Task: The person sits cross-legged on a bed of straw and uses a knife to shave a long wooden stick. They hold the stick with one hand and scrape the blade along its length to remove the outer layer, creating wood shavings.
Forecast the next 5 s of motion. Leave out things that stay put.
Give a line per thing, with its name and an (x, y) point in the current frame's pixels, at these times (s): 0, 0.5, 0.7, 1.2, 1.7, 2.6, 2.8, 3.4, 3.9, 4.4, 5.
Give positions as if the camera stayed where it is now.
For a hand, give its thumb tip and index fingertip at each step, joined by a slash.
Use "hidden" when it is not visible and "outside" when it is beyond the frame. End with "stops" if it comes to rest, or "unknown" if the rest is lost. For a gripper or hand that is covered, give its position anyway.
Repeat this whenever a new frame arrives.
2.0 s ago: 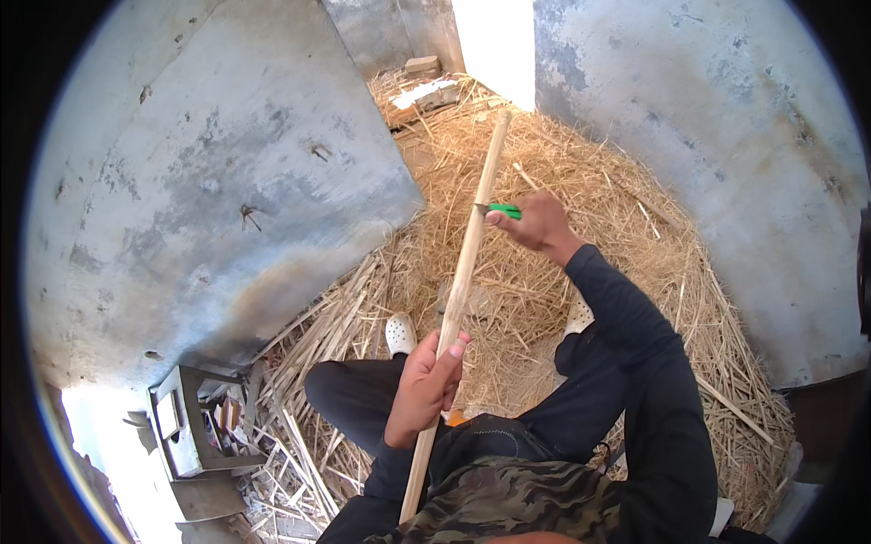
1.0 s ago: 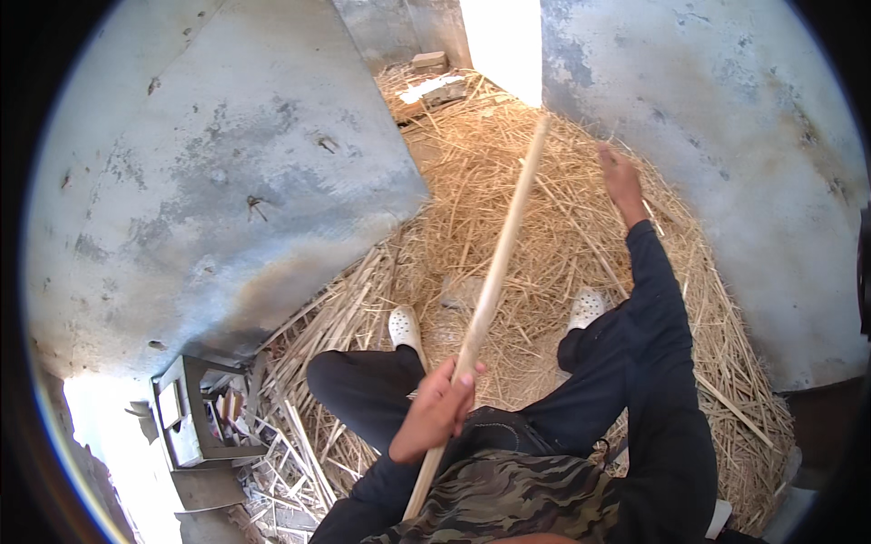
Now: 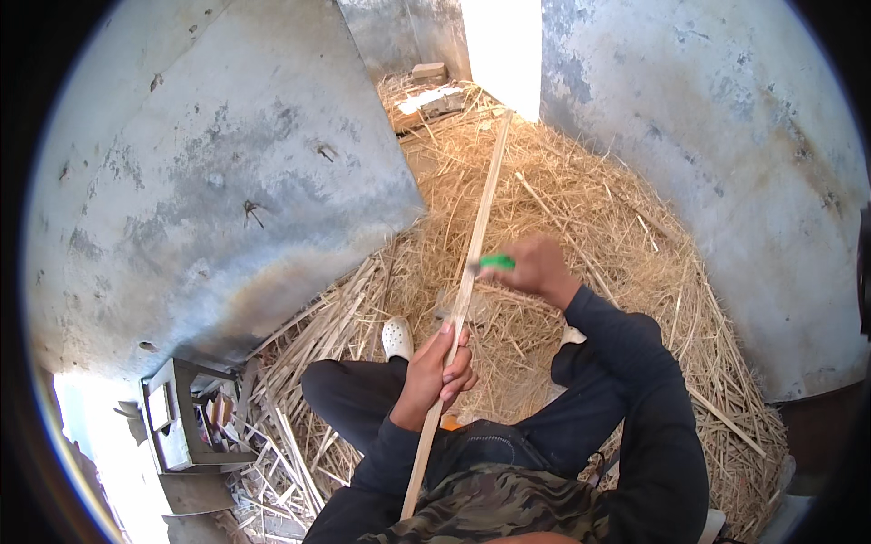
long pale wooden stick: (461, 302) (463, 320) (482, 341) (404, 318) (450, 310) (510, 358) (460, 345) (445, 316) (454, 321) (474, 350) (453, 315)
green utility knife: (495, 262) (505, 234) (546, 180) (498, 232) (482, 291) (548, 202) (558, 188) (476, 292) (502, 231) (555, 183) (491, 268)
left hand: (444, 322)/(463, 342) (442, 361)/(458, 377) (450, 404)/(464, 422) (391, 354)/(409, 364) (435, 346)/(451, 361) (474, 420)/(485, 437) (441, 396)/(459, 406) (442, 348)/(460, 350) (453, 367)/(465, 354) (469, 410)/(481, 400) (455, 324)/(466, 312)
right hand: (482, 279)/(502, 262) (491, 238)/(522, 231) (533, 184)/(559, 195) (485, 242)/(519, 248) (467, 305)/(501, 294) (568, 175)/(585, 204) (540, 182)/(566, 208) (462, 307)/(498, 296) (483, 244)/(522, 246) (546, 172)/(567, 198) (478, 282)/(510, 274)

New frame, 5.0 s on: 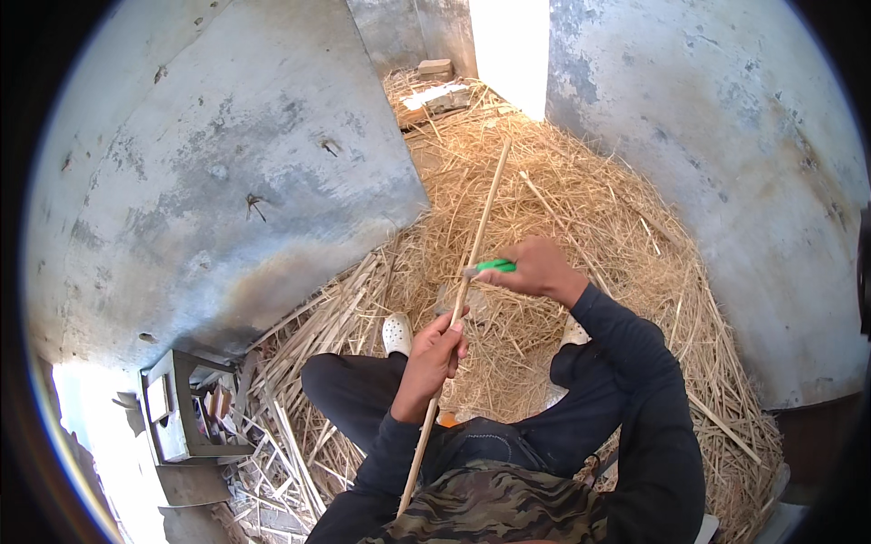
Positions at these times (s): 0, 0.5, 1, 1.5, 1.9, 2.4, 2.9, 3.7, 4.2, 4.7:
long pale wooden stick: (456, 313) (452, 314) (468, 335) (468, 327) (467, 340) (488, 354) (447, 307) (451, 320) (473, 344) (431, 343)
green utility knife: (495, 267) (480, 279) (524, 226) (508, 254) (516, 234) (502, 246) (486, 259) (497, 238) (548, 186) (565, 191)
left hand: (458, 322)/(469, 310) (467, 329)/(465, 301) (478, 357)/(466, 330) (474, 357)/(462, 328) (466, 386)/(454, 354) (465, 433)/(463, 408) (449, 337)/(445, 315) (450, 370)/(442, 342) (461, 407)/(458, 379) (425, 394)/(429, 375)
right hand: (482, 281)/(514, 273) (470, 285)/(496, 277) (508, 221)/(526, 242) (495, 259)/(524, 262) (509, 232)/(534, 248) (589, 183)/(602, 204) (472, 274)/(509, 267) (483, 254)/(516, 243) (535, 188)/(565, 204) (550, 183)/(563, 202)

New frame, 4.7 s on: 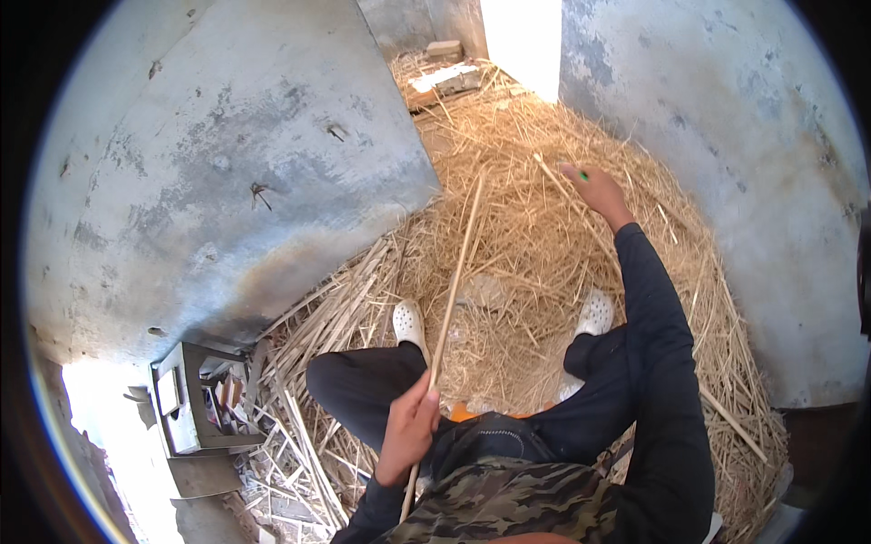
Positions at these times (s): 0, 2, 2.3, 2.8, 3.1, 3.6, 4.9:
long pale wooden stick: (442, 335) (460, 305) (476, 295) (479, 305) (485, 328) (466, 322) (468, 296)
green utility knife: (581, 174) (569, 195) (506, 270) (520, 232) (555, 184) (512, 239) (513, 224)
left hand: (436, 389)/(439, 368) (454, 342)/(469, 321) (464, 319)/(487, 297) (476, 335)/(488, 308) (475, 374)/(487, 344) (459, 370)/(473, 341) (457, 312)/(484, 305)
right hand: (566, 165)/(579, 185) (562, 195)/(582, 220) (498, 278)/(530, 269) (501, 247)/(536, 238) (531, 193)/(555, 211) (506, 232)/(541, 239) (493, 247)/(527, 246)

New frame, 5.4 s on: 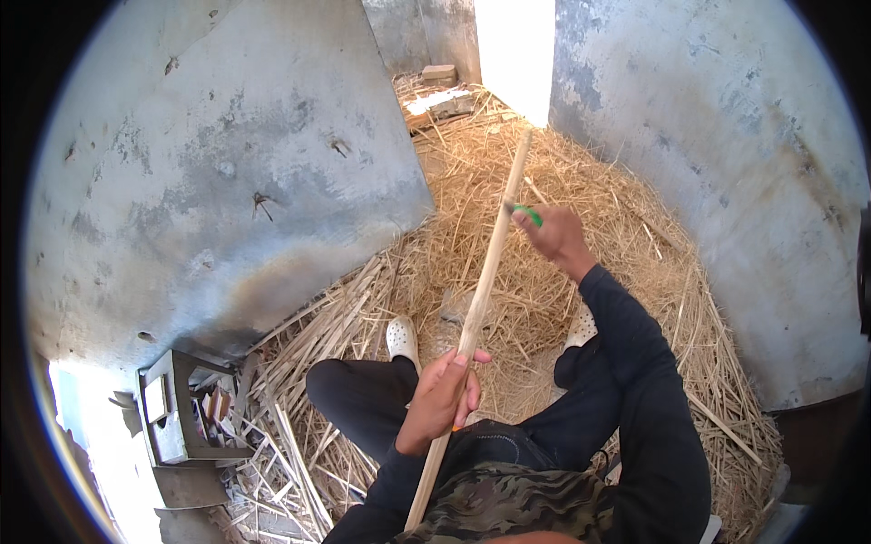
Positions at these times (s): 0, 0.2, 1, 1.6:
green utility knife: (527, 214) (516, 226) (512, 262) (517, 232)
left hand: (459, 349)/(484, 354) (454, 356)/(482, 361) (455, 379)/(478, 382) (453, 383)/(474, 388)
right hand: (507, 225)/(532, 238) (506, 225)/(531, 241) (508, 262)/(537, 263) (503, 242)/(535, 240)

